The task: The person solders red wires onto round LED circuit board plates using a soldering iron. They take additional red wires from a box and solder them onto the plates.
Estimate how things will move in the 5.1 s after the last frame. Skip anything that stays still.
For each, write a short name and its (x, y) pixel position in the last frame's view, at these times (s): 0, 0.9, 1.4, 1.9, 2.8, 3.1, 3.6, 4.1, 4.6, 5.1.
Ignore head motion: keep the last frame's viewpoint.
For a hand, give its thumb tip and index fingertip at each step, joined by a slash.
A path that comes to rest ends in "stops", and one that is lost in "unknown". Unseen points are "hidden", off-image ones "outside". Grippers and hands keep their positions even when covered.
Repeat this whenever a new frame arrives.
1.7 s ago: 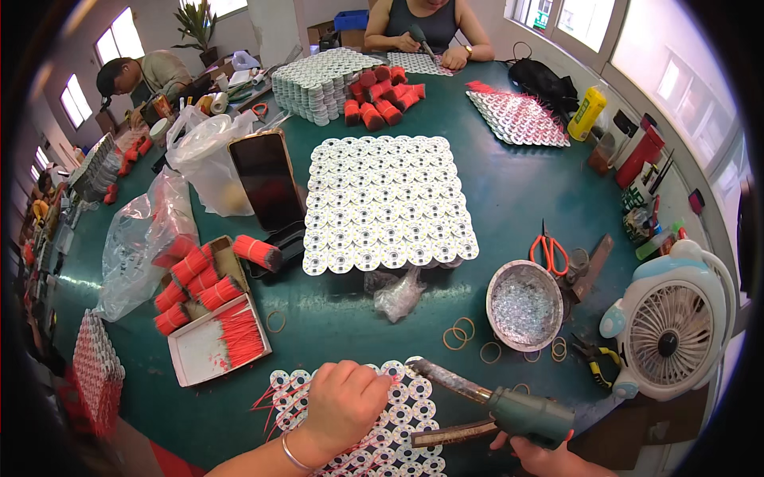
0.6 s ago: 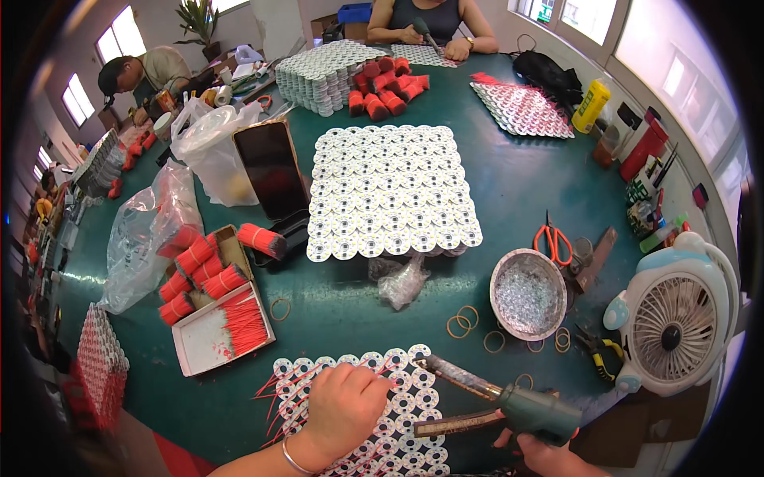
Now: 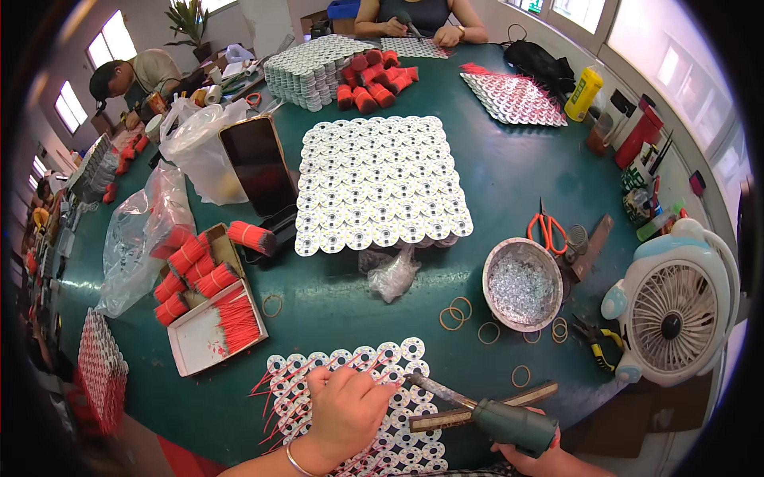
green soldering gun: (501, 421) (510, 425) (499, 436) (488, 439) (496, 442) (504, 442) (510, 428) (503, 416) (535, 393) (513, 420)
left hand: (384, 397)/(391, 391) (374, 398)/(381, 393) (381, 416)/(389, 407) unknown
right hand: (497, 441)/(508, 408) (496, 444)/(504, 416) (489, 455)/(504, 427) (483, 462)/(496, 427) (489, 467)/(505, 432) (493, 467)/(505, 435) (519, 451)/(515, 424) (512, 446)/(507, 412) (535, 428)/(522, 403) (515, 444)/(508, 421)

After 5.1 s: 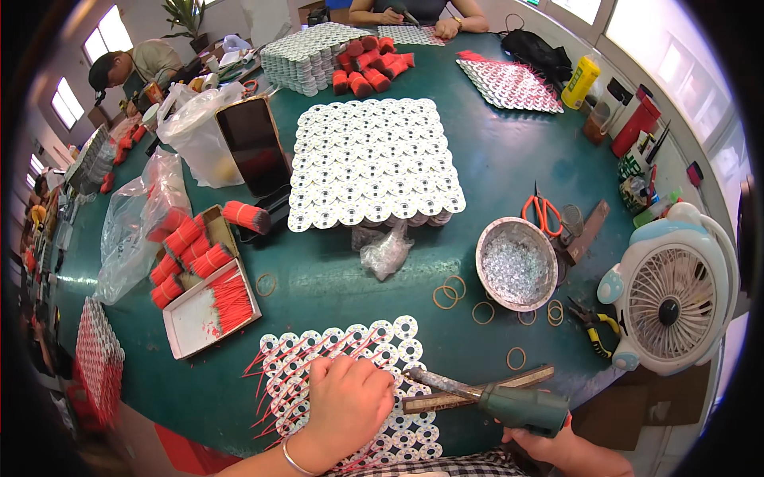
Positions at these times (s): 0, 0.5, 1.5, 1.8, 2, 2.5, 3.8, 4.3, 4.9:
green soldering gun: (509, 404) (495, 410) (569, 415) (590, 414) (603, 413) (555, 384) (540, 378) stops
small bunch of red wires: hidden hidden hidden hidden hidden (241, 290) (230, 263) (206, 271) (197, 281)
left hand: (388, 388)/(384, 386) (386, 384)/(381, 386) (323, 354)/(318, 339) (240, 283)/(241, 271) (243, 283)/(245, 271) (236, 291)/(239, 284) (228, 268)/(225, 244) (206, 269)/(203, 253) (197, 284)/(193, 269)

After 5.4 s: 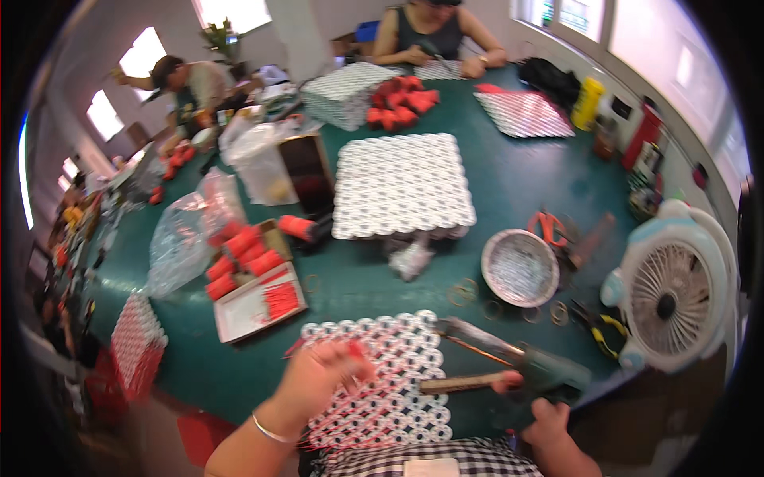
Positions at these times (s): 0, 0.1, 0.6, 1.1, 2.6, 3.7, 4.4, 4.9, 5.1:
green soldering gun: (540, 368) (510, 368) (482, 386) (552, 355) (499, 378) (505, 384) (519, 389) (504, 393) (498, 395)
small bunch of red wires: (355, 354) (409, 397) (447, 403) (382, 380) (418, 333) (422, 336) (419, 337) (417, 347) (416, 348)
left hand: (352, 355)/(359, 345) (411, 403)/(421, 396) (448, 417)/(457, 414) (379, 385)/(388, 375) (406, 346)/(415, 337) (412, 350)/(421, 339) (410, 346)/(418, 338) (409, 360)/(416, 352) (409, 360)/(415, 353)
right hand: (537, 402)/(518, 365) (513, 405)/(492, 361) (477, 421)/(471, 393) (563, 382)/(537, 360) (491, 404)/(497, 380) (493, 409)/(508, 378) (503, 406)/(507, 385) (494, 415)/(511, 382) (491, 417)/(507, 383)

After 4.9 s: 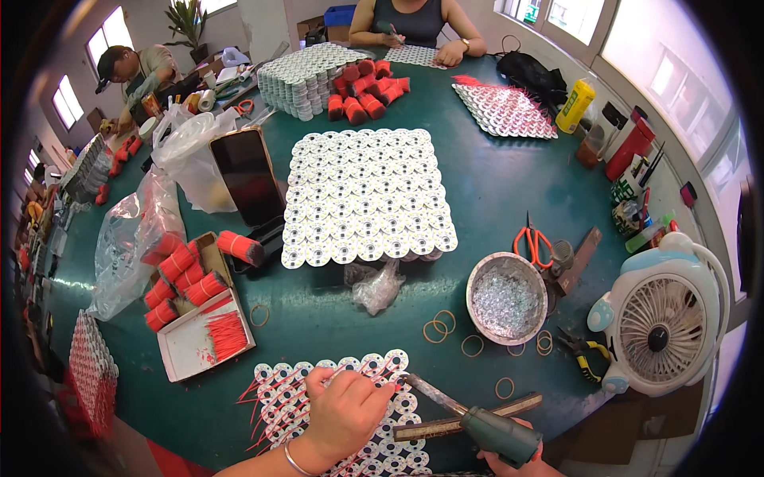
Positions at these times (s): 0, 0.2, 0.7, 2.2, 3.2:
green soldering gun: (488, 429) (483, 431) (497, 429) (511, 409) (494, 435)
small bunch of red wires: (390, 385) (390, 386) (391, 386) (395, 370) (399, 388)
left hand: (382, 399)/(389, 392) (382, 399)/(389, 392) (382, 397)/(389, 391) (388, 382)/(395, 373) (394, 399)/(397, 397)
right hand: (479, 450)/(497, 419) (476, 453)/(493, 420) (489, 444)/(499, 419) (497, 431)/(501, 412) (485, 456)/(500, 426)

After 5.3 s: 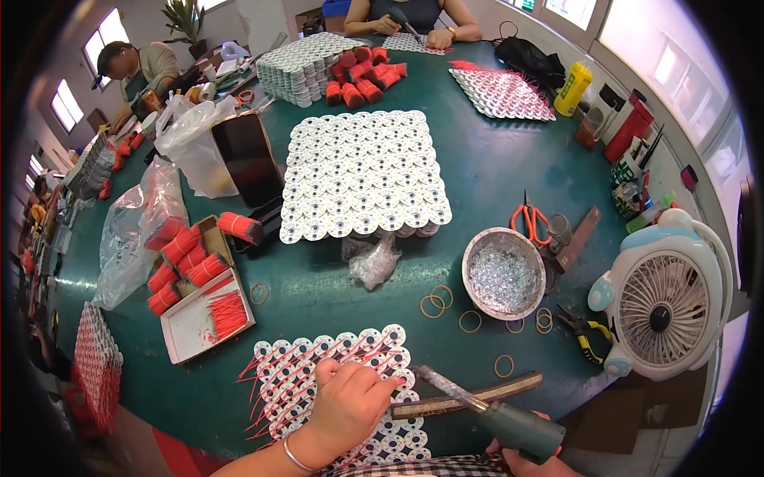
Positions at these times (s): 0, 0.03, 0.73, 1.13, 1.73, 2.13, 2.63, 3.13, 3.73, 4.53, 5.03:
green soldering gun: (509, 423) (510, 422) (510, 424) (500, 424) (516, 418) (525, 411) (541, 390) (538, 384) (534, 389) (519, 408) (507, 428)
flat wooden stick: (468, 401) (468, 401) (468, 401) (468, 401) (468, 401) (468, 401) (474, 399) (464, 376) stops
small bunch of red wires: (395, 380) (395, 381) (403, 384) (401, 384) (400, 383) (385, 401) (409, 402) (397, 363) (391, 356) (376, 431) (383, 418)
left hand: (384, 395)/(395, 385) (384, 394)/(395, 385) (395, 395)/(402, 390) (390, 395)/(399, 389) (391, 397)/(400, 390) (371, 414)/(376, 407) (409, 431)/(405, 425) (382, 367)/(390, 363) (378, 359)/(379, 353) (370, 426)/(385, 421) (362, 428)/(379, 408)
right hand: (490, 445)/(500, 418) (491, 445)/(500, 419) (504, 442)/(507, 426) (497, 444)/(505, 422) (500, 444)/(506, 414) (516, 431)/(513, 407) (533, 413)/(523, 393) (531, 407)/(519, 387) (530, 413)/(528, 382) (516, 434)/(513, 402) (501, 452)/(497, 433)

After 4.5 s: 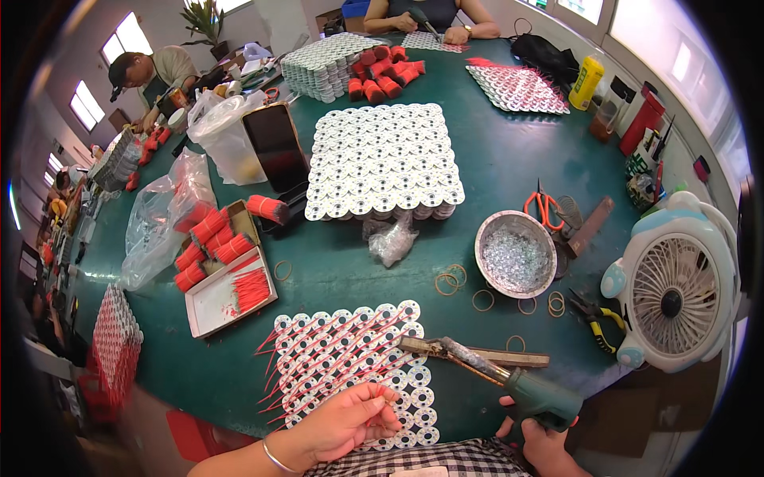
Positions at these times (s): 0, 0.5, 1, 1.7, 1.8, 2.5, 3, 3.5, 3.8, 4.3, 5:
green soldering gun: (530, 392) (517, 414) (505, 426) (498, 430) (500, 426) (525, 418) (507, 439) (496, 441) (494, 441) (488, 443) (520, 432)
small bunch of red wires: (387, 408) (394, 394) (396, 391) (393, 390) (393, 390) (394, 421) (393, 399) (391, 400) (391, 400) (391, 399) (380, 418)
left hand: (381, 402)/(396, 398) (373, 404)/(391, 383) (387, 403)/(393, 396) (391, 400)/(388, 397) (391, 400)/(388, 397) (387, 428)/(398, 422) (378, 414)/(388, 405) (381, 414)/(387, 407) (378, 412)/(387, 406) (381, 412)/(387, 406) (372, 430)/(380, 427)
right hand: (525, 420)/(524, 387) (510, 438)/(507, 419) (497, 446)/(498, 432) (487, 452)/(503, 418) (491, 448)/(505, 416) (522, 448)/(505, 418) (488, 455)/(499, 431) (482, 464)/(500, 430) (480, 462)/(497, 431) (478, 462)/(492, 431) (497, 454)/(510, 426)

